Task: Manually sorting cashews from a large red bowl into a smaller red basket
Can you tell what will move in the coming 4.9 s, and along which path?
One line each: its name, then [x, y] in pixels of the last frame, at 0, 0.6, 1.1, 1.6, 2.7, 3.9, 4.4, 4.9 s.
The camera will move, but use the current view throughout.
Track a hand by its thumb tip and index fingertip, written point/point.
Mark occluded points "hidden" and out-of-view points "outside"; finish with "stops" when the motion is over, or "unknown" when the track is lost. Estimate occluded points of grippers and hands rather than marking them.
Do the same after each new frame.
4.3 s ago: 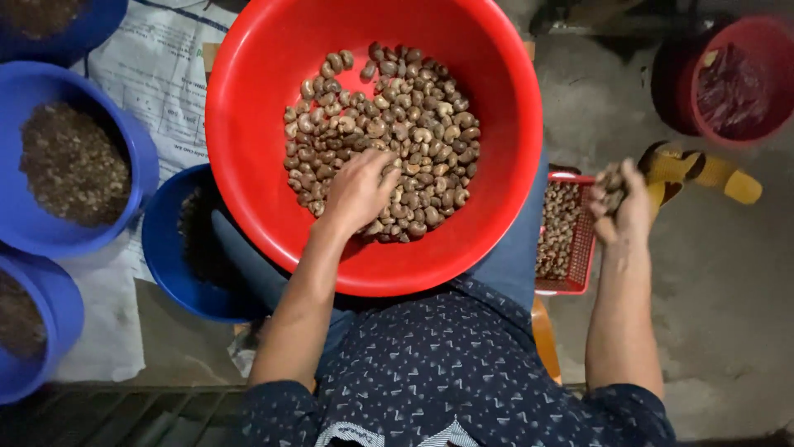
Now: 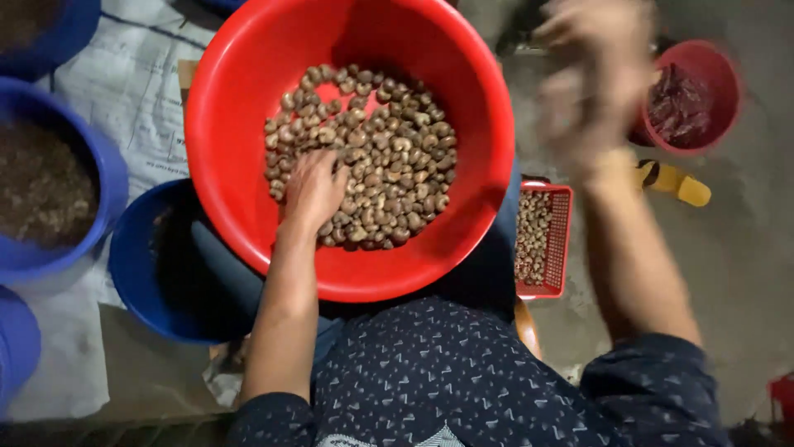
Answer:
left hand: [342, 170]/[337, 159] [345, 172]/[341, 153] [344, 169]/[341, 156] [326, 122]/[334, 107] [341, 131]/[339, 116] [313, 101]/[323, 98] [311, 118]/[321, 106] [318, 115]/[325, 113]
right hand: [559, 73]/[545, 29] [396, 143]/[385, 120] [372, 96]/[362, 82] [423, 67]/[409, 57] [368, 106]/[366, 96] [371, 139]/[371, 142] [389, 139]/[395, 122] [405, 140]/[402, 115]

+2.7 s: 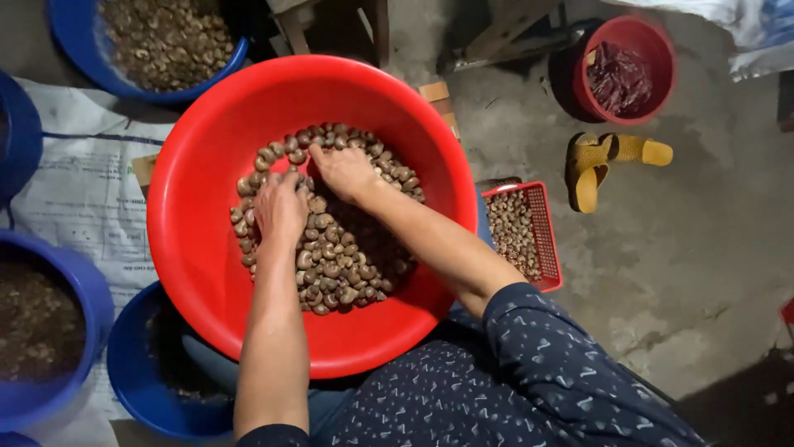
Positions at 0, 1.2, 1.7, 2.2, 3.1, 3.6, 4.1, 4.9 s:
left hand: [306, 192]/[301, 179] [271, 175]/[280, 170] [273, 191]/[280, 178] [279, 187]/[286, 182] [338, 161]/[336, 157] [289, 177]/[298, 168] [309, 156]/[307, 149] [256, 161]/[265, 159]
right hand: [325, 164]/[321, 155] [333, 196]/[334, 197] [351, 189]/[353, 172] [365, 187]/[357, 165] [371, 185]/[368, 178] [356, 136]/[360, 138] [359, 141]/[364, 148] [368, 156]/[369, 151]

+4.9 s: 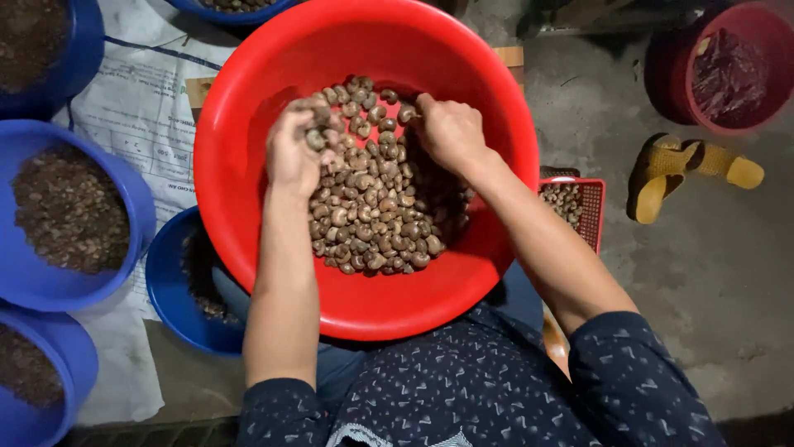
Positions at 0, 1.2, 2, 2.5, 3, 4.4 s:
handful of cashews: hidden hidden hidden [357, 173] [534, 175] hidden
left hand: [309, 104]/[318, 103] [364, 131]/[357, 122] [359, 127]/[355, 133] [374, 165]/[366, 157] [368, 202]/[366, 195] [425, 210]/[412, 170]
right hand: [425, 118]/[427, 112] [380, 110]/[378, 95] [361, 91]/[375, 112] [362, 131]/[347, 145] [546, 139]/[517, 146] [438, 165]/[442, 121]

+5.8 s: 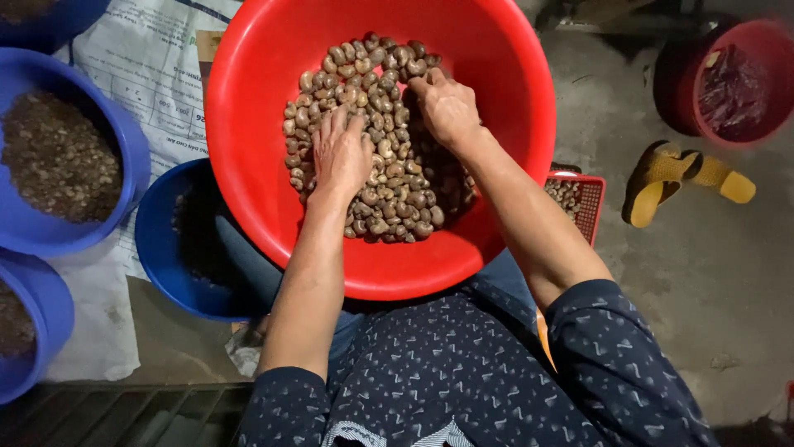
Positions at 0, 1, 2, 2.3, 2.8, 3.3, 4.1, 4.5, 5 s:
handful of cashews: hidden hidden hidden hidden hidden hidden [426, 87] [483, 94] [515, 149]
left hand: [364, 139]/[361, 123] [352, 87]/[361, 74] [386, 129]/[385, 121] [388, 132]/[389, 123] [393, 125]/[385, 119] [319, 99]/[341, 92] [375, 133]/[359, 116] [364, 127]/[366, 119] [371, 131]/[372, 118]
right hand: [427, 94]/[419, 84] [395, 122]/[418, 97] [412, 113]/[422, 95] [419, 91]/[416, 88] [430, 84]/[421, 107] [424, 95]/[432, 96] [431, 85]/[436, 94] [494, 53]/[482, 65] [516, 105]/[509, 107]

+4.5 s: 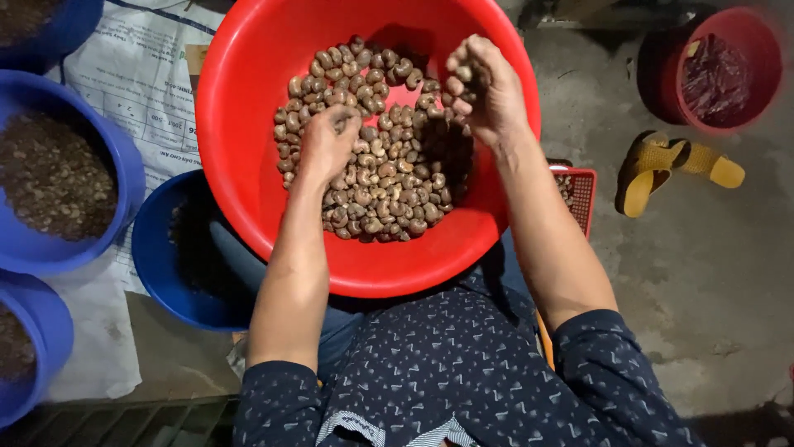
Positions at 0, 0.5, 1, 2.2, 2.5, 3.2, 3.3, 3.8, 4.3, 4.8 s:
handful of cashews: [468, 82] [503, 135] hidden [553, 177] [536, 180] [537, 183] [537, 182] [536, 181] [537, 182] hidden
left hand: [356, 123]/[357, 116] [363, 128]/[363, 116] [393, 168]/[393, 157] [383, 135]/[381, 132] [390, 151]/[390, 142] [431, 129]/[419, 114] [413, 124]/[404, 111] [446, 135]/[438, 125] [439, 149]/[424, 146] [430, 113]/[414, 118]
right hand: [476, 41]/[466, 54] [501, 91]/[495, 93] [441, 150]/[450, 138] [561, 139]/[554, 137] [543, 144]/[536, 141] [543, 148]/[535, 147] [545, 148]/[536, 146] [542, 146]/[536, 145] [543, 145]/[536, 144] [514, 156]/[513, 142]

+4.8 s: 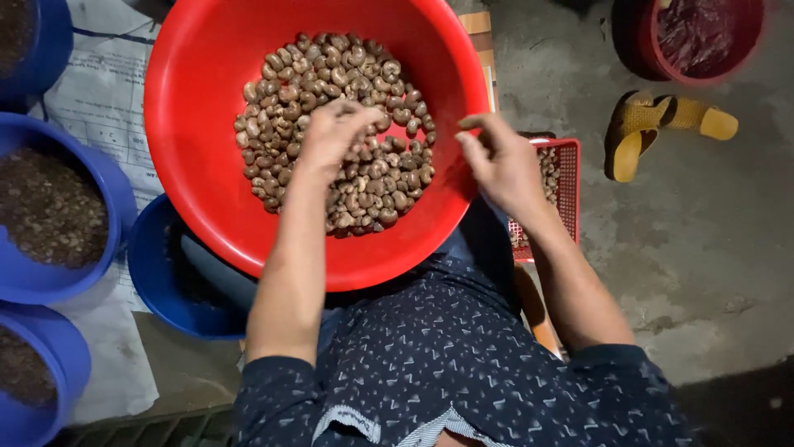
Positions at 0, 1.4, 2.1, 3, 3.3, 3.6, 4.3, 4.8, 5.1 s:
handful of cashews: hidden [353, 161] [368, 171] [536, 203] [527, 207] hidden hidden hidden hidden
left hand: [378, 108]/[368, 114] [308, 131]/[309, 120] [362, 169]/[355, 131] [349, 196]/[347, 185] [383, 180]/[389, 160] [381, 181]/[399, 164] [311, 156]/[315, 142] [320, 154]/[324, 135] [336, 157]/[355, 139]
right hand: [462, 140]/[460, 125] [358, 150]/[358, 155] [362, 103]/[339, 125] [548, 178]/[538, 187] [520, 195]/[532, 197] [494, 191]/[503, 186] [404, 144]/[388, 128] [399, 132]/[398, 123] [404, 77]/[394, 62]

